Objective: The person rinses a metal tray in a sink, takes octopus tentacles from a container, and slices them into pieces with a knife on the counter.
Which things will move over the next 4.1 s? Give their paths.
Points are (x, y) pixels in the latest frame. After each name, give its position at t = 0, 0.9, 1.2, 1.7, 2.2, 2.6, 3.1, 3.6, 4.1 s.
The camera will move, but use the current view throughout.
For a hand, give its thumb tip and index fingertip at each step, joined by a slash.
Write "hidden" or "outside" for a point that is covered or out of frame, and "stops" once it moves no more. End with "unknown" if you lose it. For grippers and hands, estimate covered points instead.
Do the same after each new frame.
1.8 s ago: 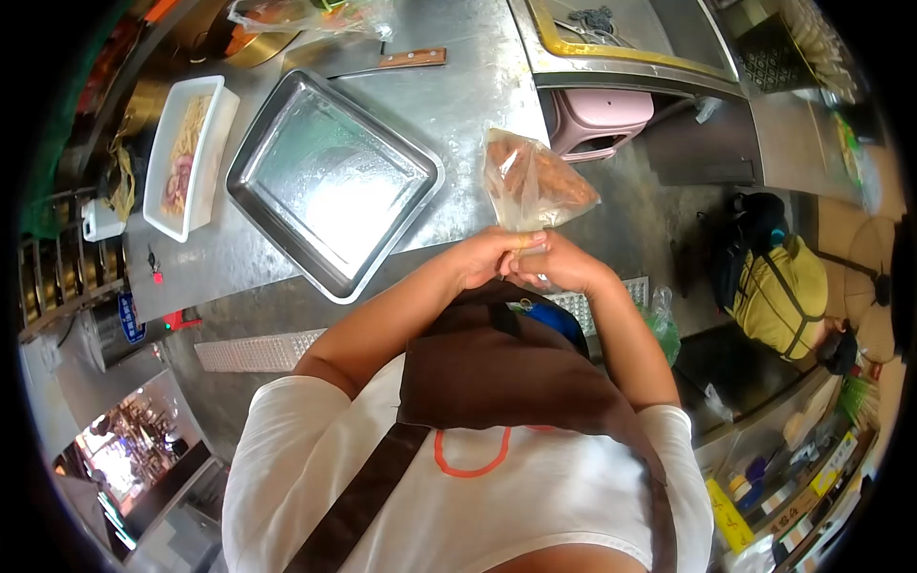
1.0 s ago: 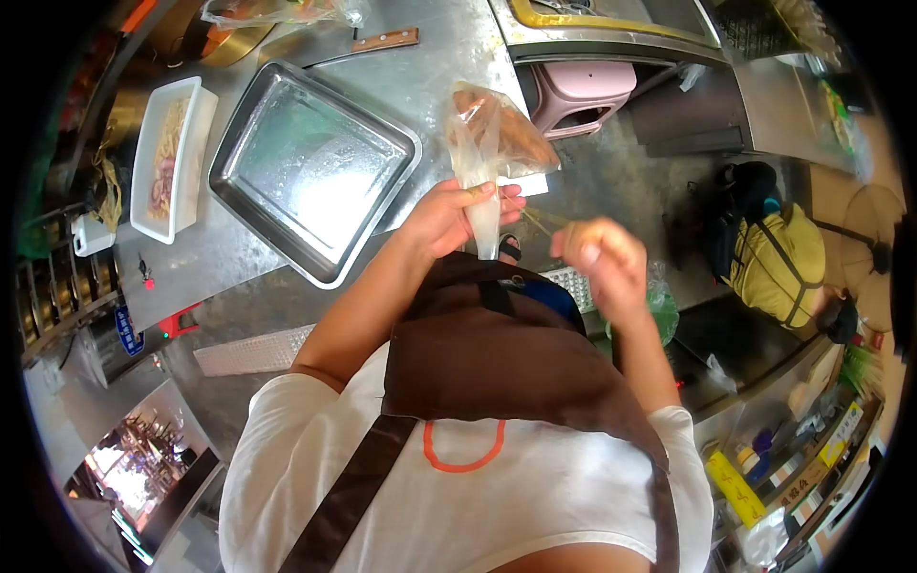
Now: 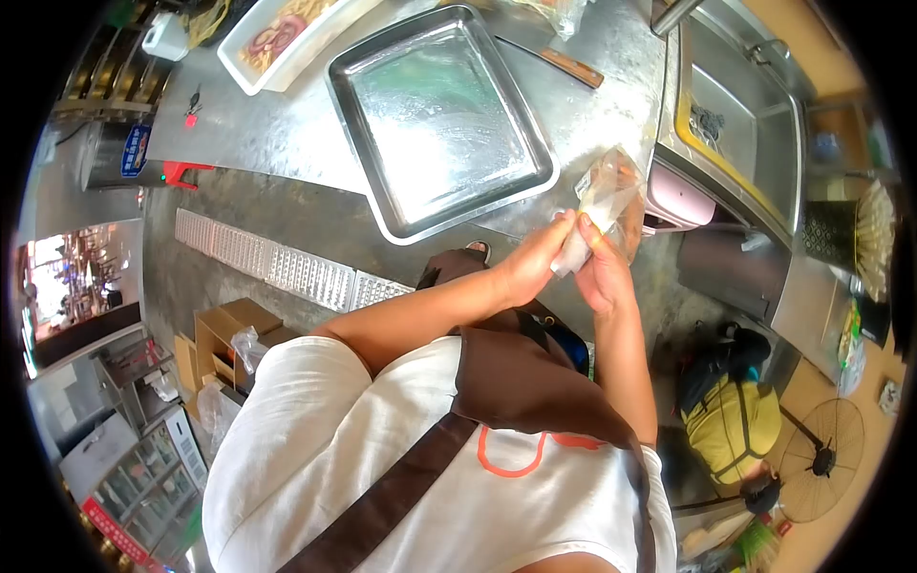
clear plastic bag of reddish food: (610, 201) (585, 178) (588, 170) (583, 165) (600, 172) (603, 172) (586, 160) (590, 169) (609, 177)
yellow rubber band: (592, 229) (569, 200) (568, 194) (558, 178) (568, 189) (569, 192) (570, 196) (572, 200) (580, 226)
left hand: (567, 217)/(593, 229) (551, 212)/(554, 189) (554, 207)/(559, 185) (531, 184)/(536, 174) (546, 204)/(538, 180) (551, 210)/(540, 174) (564, 209)/(564, 185) (516, 168)/(519, 156) (571, 228)/(575, 240)
right hand: (586, 217)/(567, 211) (560, 221)/(545, 183) (585, 194)/(546, 172) (591, 198)/(540, 177) (560, 165)/(526, 161) (566, 161)/(525, 153) (565, 160)/(532, 151) (564, 204)/(542, 210) (576, 232)/(561, 239)

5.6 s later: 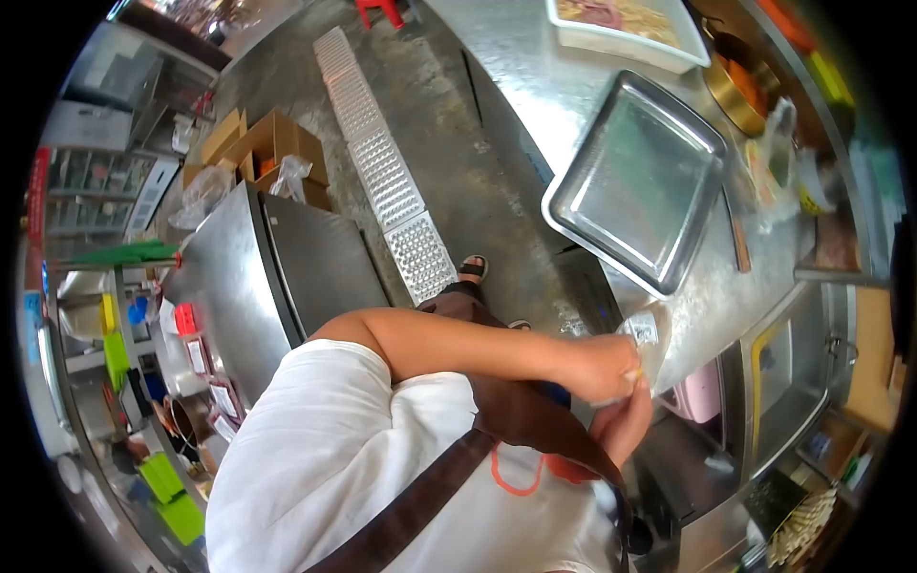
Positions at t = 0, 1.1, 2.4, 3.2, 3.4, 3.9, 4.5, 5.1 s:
clear plastic bag of reddish food: (645, 338) (313, 102) (448, 66) hidden hidden hidden hidden hidden
yellow rubber band: hidden (295, 116) (445, 79) hidden hidden hidden hidden hidden
rectangular metal tray: (638, 180) (638, 180) (638, 180) (638, 180) (638, 180) (638, 180) (626, 214) (652, 382)
stainless steel fridge door: (504, 143) (427, 39) (351, 32) (378, 16) (385, 19) hidden hidden hidden
left hand: (627, 388)/(619, 380) (292, 118)/(300, 120) (334, 45)/(321, 45) (363, 45)/(347, 47) (383, 36)/(367, 40) (439, 0)/outside (587, 41)/(599, 30) (597, 31)/(609, 19)
right hand: (647, 383)/(637, 363) (440, 49)/(459, 49) (448, 78)/(447, 66) (430, 97)/(440, 88) (421, 106)/(425, 95) (528, 48)/(547, 42) (589, 272)/(592, 278) (571, 395)/(570, 391)

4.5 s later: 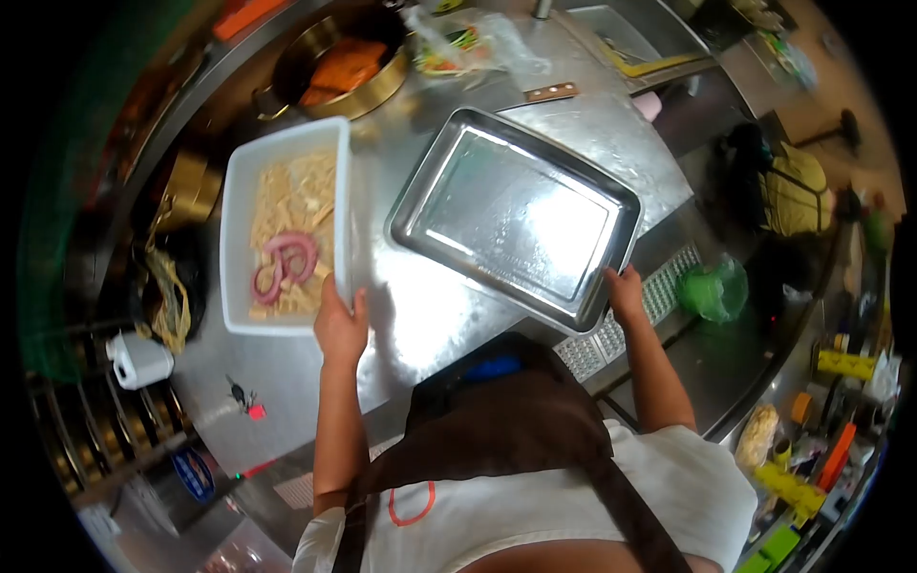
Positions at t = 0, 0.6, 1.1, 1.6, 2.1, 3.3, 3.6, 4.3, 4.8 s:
rectangular metal tray: (516, 218) (685, 199) (587, 149) (466, 188) (543, 175) (604, 161) (614, 152) (608, 154) (603, 163)
left hand: (363, 292)/(335, 273) (352, 283)/(329, 268) (570, 182)/(575, 186) (484, 283)/(484, 277) (602, 241)/(573, 234) (666, 193)/(644, 195) (676, 180)/(657, 185) (673, 179)/(652, 192) (666, 188)/(640, 197)
right hand: (605, 269)/(606, 264) (714, 287)/(708, 286) (682, 201)/(681, 207) (612, 261)/(596, 222) (639, 114)/(619, 84) outside outside (603, 47)/(601, 47) (610, 49)/(601, 44)

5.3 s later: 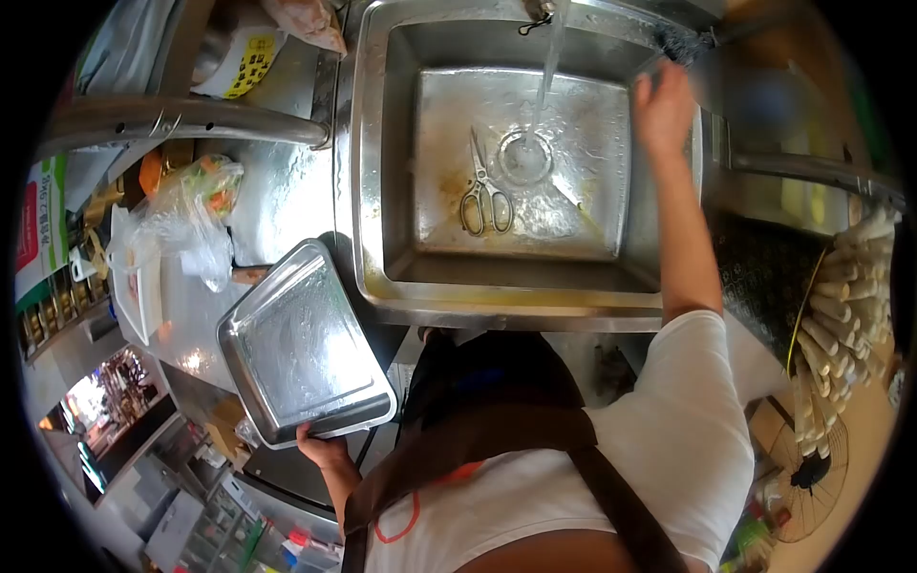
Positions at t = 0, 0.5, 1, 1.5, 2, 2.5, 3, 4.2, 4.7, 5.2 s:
rectangular metal tray: (304, 348) (305, 347) (305, 344) (311, 358) (310, 365) (265, 391) (252, 414) (280, 341) (286, 334) (285, 336)
faucet handle: (533, 24) (533, 24) (533, 24) (533, 24) (533, 24) hidden hidden (542, 22) (553, 12) (553, 12)
metal scissors: (483, 189) (479, 187) (548, 130) (525, 154) (371, 191) (247, 251) (285, 420) (202, 353) stops
left hand: (305, 424)/(304, 404) (307, 423)/(305, 405) (310, 419)/(313, 402) (313, 425)/(313, 412) (311, 428)/(312, 420) (268, 415)/(262, 422) (276, 457)/(277, 448) (285, 392)/(279, 400) (293, 390)/(277, 402) (291, 385)/(274, 401)
right hand: (639, 75)/(658, 63) (473, 171)/(491, 159) (551, 98)/(552, 100) (523, 128)/(520, 123) (324, 177)/(335, 184) (201, 280)/(211, 272) (257, 445)/(258, 428) (532, 31)/(523, 23) (536, 134)/(535, 139) (480, 219)/(492, 200)

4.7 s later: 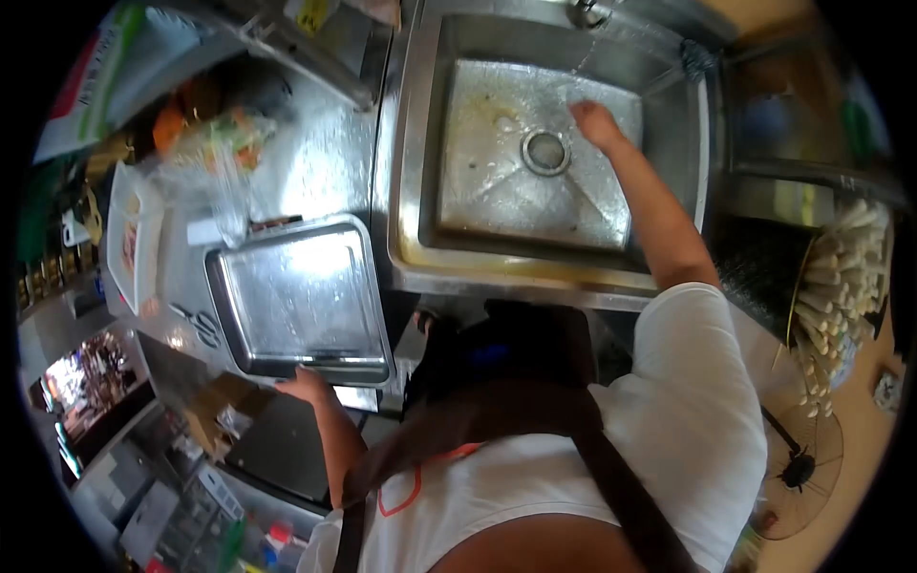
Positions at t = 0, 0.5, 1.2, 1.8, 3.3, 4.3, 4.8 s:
rectangular metal tray: (298, 301) (297, 303) (298, 305) (299, 303) (294, 288) (298, 324) (371, 340)
left hand: (295, 366)/(276, 379) (295, 360)/(274, 377) (294, 359)/(271, 378) (295, 358)/(273, 378) (307, 321)/(307, 318) (295, 362)/(298, 364) (332, 416)/(346, 390)
right hand: (563, 125)/(560, 130) (502, 200)/(513, 184) (539, 151)/(540, 137) (533, 164)/(528, 155) (521, 470)/(524, 469) (549, 385)/(546, 381) (504, 350)/(509, 320)

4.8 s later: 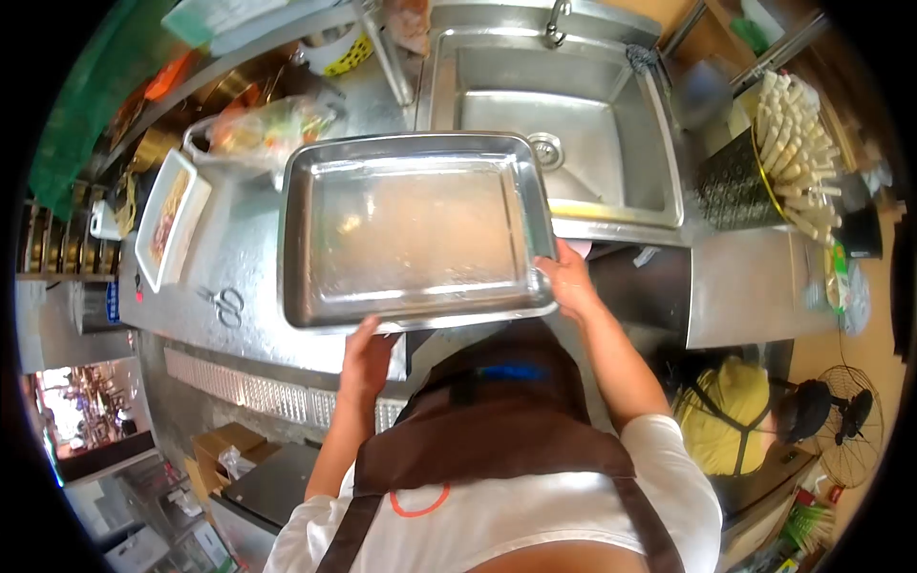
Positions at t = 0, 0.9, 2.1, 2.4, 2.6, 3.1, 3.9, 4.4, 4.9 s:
rectangular metal tray: (415, 229) (550, 116) (551, 125) (544, 112) (561, 109) (600, 131) (519, 118) (486, 37) (424, 64)
left hand: (364, 321)/(382, 303) (503, 175)/(500, 166) (487, 146)/(486, 154) (479, 145)/(474, 148) (496, 142)/(479, 147) (525, 168)/(513, 174) (494, 93)/(467, 86) (440, 95)/(425, 63) (373, 149)/(356, 107)
right hand: (534, 260)/(534, 238) (552, 72)/(551, 62) (622, 124)/(624, 120) (616, 110)/(620, 107) (632, 98)/(636, 95) (672, 85)/(669, 82) (578, 143)/(575, 138) (565, 45)/(541, 50) (559, 76)/(559, 70)

